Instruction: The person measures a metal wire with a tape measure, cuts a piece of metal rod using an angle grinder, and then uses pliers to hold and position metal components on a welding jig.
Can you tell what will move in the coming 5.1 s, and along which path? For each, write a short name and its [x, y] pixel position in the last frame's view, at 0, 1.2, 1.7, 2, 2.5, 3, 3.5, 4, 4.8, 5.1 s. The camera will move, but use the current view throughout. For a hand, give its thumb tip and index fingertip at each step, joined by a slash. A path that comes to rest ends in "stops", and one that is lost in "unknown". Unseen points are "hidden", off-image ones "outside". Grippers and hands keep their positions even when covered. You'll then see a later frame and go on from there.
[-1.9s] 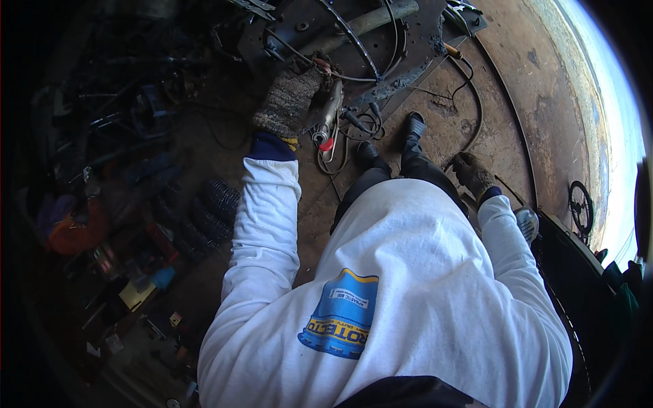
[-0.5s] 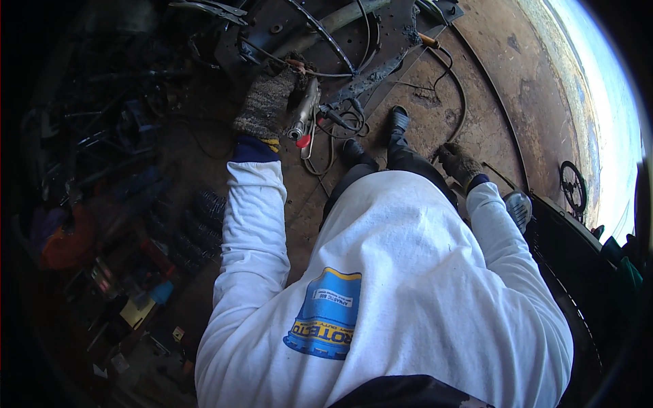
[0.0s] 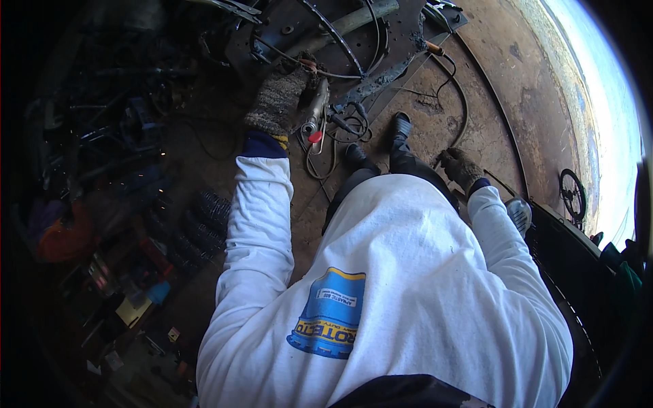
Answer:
curved thin metal rod: [300, 64] [296, 65] [298, 66] [289, 66] [294, 64] [296, 63] [294, 66] [299, 63] [287, 74] [278, 82]
left hand: [306, 77]/[310, 66] [298, 65]/[304, 61] [301, 68]/[307, 65] [297, 69]/[303, 67] [299, 62]/[304, 58] [296, 63]/[299, 58] [299, 62]/[303, 60] [302, 63]/[307, 60] [285, 74]/[288, 67] [275, 84]/[278, 79]
right hand: [442, 154]/[440, 157] [442, 164]/[440, 168] [444, 159]/[441, 164] [439, 159]/[436, 164] [441, 164]/[440, 168] [442, 165]/[440, 169] [440, 169]/[439, 171] [444, 170]/[444, 173] [463, 143]/[462, 148] [418, 79]/[410, 73]

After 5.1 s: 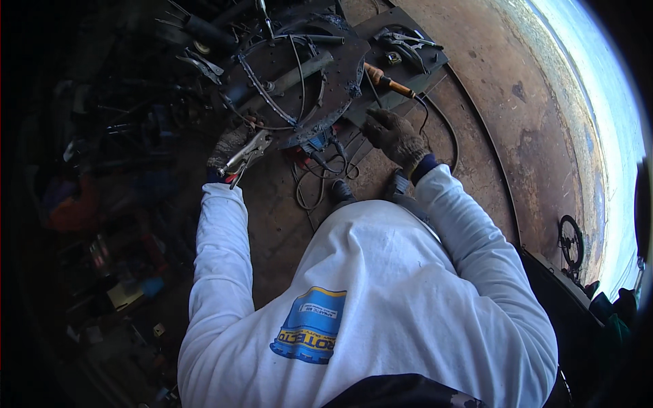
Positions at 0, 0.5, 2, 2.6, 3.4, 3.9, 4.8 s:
curved thin metal rod: [250, 122] [252, 122] [260, 118] [265, 117] [257, 112] [276, 78] [318, 76]
left hand: [247, 124]/[251, 120] [254, 124]/[257, 120] [257, 121]/[263, 117] [261, 117]/[267, 112] [258, 113]/[262, 109] [282, 113]/[287, 104] [247, 188]/[244, 169]
right hand: [367, 124]/[367, 117] [304, 69]/[309, 66] [395, 92]/[388, 95] [425, 176]/[421, 178] [430, 186]/[428, 188] [301, 143]/[294, 114] [313, 102]/[317, 98]

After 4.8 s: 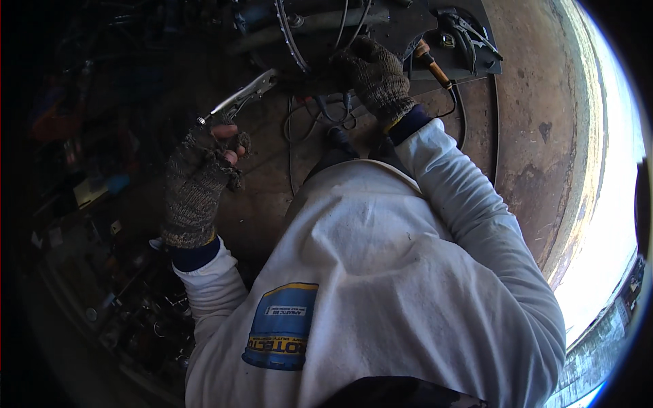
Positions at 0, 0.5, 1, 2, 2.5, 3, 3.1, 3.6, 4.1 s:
curved thin metal rod: [359, 29] [359, 26] [368, 26] [351, 27] [349, 28] [348, 28] [348, 27] [351, 25] [383, 24]
left hand: [230, 153]/[232, 125] [252, 163]/[254, 143] [269, 166]/[269, 151] [277, 165]/[278, 154] [277, 169]/[278, 160] stops
right hand: [340, 56]/[346, 51] [342, 59]/[347, 51] [347, 53]/[346, 49] [342, 59]/[337, 56] [336, 62]/[336, 53] [337, 61]/[337, 52] [335, 63]/[334, 55] [334, 62]/[334, 53] [359, 63]/[351, 49]

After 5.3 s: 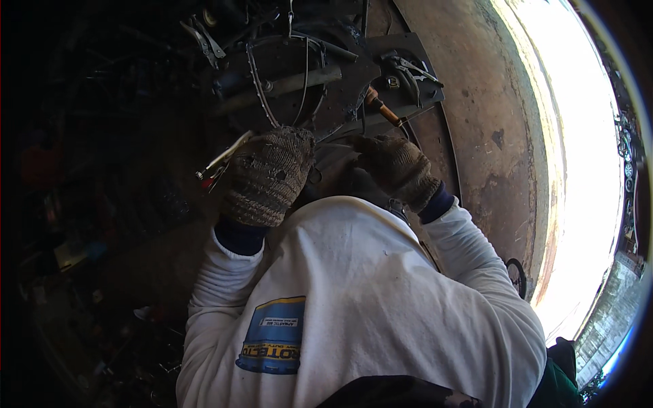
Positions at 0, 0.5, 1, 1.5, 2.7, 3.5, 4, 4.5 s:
left hand: [291, 162]/[299, 136] [335, 154]/[327, 138] [327, 172]/[324, 164] [322, 177]/[316, 167] [322, 193]/[314, 178] [323, 186]/[316, 175] [321, 190]/[316, 181] [317, 186]/[308, 174]
right hand: [367, 162]/[359, 142] [366, 62]/[359, 55] [352, 64]/[348, 58] [349, 59]/[345, 50] [351, 52]/[345, 41] [351, 49]/[345, 39] [348, 41]/[344, 31] [348, 46]/[345, 42]

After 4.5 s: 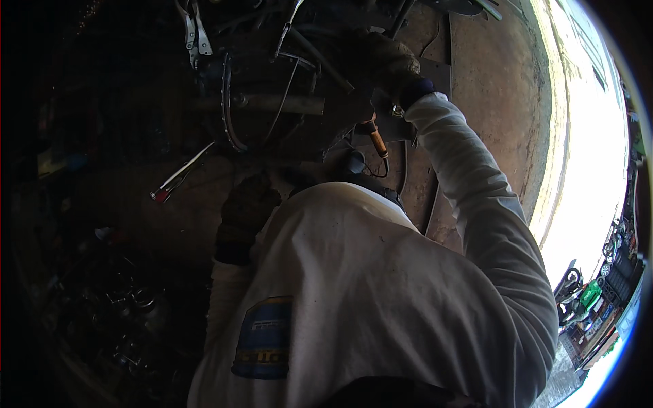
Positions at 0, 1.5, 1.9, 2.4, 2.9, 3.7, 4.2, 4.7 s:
curved thin metal rod: hidden hidden [392, 39] [280, 173] [114, 147] [218, 108] [222, 115] [229, 111]
left hand: [273, 198]/[270, 183] [275, 215]/[269, 196] [278, 210]/[279, 198] [209, 212]/[212, 181] [116, 154]/[125, 141] [213, 119]/[220, 110] [216, 117]/[228, 116] [219, 119]/[230, 111]
right hand: [363, 58]/[362, 51] [355, 64]/[356, 56] [396, 89]/[396, 79] [338, 136]/[320, 108] [291, 107]/[295, 67] [329, 207]/[336, 200] [325, 211]/[336, 201] [328, 213]/[336, 206]

